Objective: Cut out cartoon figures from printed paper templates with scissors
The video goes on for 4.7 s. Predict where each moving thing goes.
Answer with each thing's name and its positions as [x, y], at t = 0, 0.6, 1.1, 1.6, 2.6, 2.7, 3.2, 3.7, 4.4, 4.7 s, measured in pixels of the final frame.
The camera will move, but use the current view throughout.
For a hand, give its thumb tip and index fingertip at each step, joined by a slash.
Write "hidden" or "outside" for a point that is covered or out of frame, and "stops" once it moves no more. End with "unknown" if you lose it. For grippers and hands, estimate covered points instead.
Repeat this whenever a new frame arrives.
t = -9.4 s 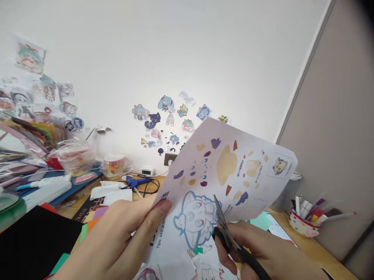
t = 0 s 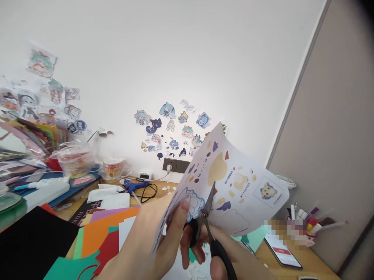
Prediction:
printed cartoon template sheet: [216, 188] [215, 190] [208, 189] [201, 188] [209, 198] [208, 198] [206, 191] stops
black-handled scissors: [204, 219] [206, 223] [205, 227] [202, 229] [203, 242] [203, 243] [209, 234] [208, 235] [212, 238] [213, 239]
left hand: [190, 201]/[190, 235] [191, 211]/[189, 241] unknown
right hand: [213, 263]/[191, 257] [215, 266]/[195, 260] [197, 269]/[199, 265] outside/[200, 268] outside outside outside outside/[204, 278] outside/[203, 276] outside/[203, 276]

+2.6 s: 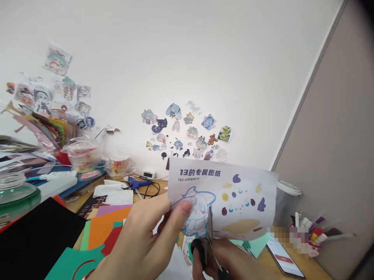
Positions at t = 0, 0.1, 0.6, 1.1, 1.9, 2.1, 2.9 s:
printed cartoon template sheet: [220, 199] [219, 199] [216, 192] [213, 190] [215, 191] [215, 190] hidden
black-handled scissors: [209, 242] [209, 243] [216, 235] [215, 236] [220, 239] [221, 240] [222, 246]
left hand: [184, 204]/[164, 234] [184, 204]/[164, 235] [194, 201]/[184, 225] [188, 207]/[178, 237] [192, 216]/[191, 230] [190, 222]/[189, 208] unknown
right hand: outside outside outside/[208, 279] outside/[211, 277] outside/[210, 275] outside/[210, 275] outside

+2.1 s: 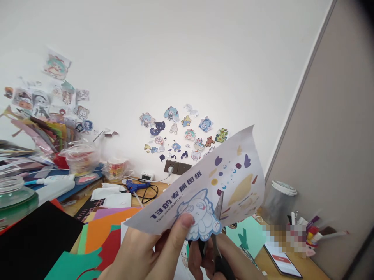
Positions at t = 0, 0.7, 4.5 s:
printed cartoon template sheet: [208, 189] hidden [211, 198]
right hand: [217, 279]/[203, 270] outside/[203, 276] outside/[195, 274]

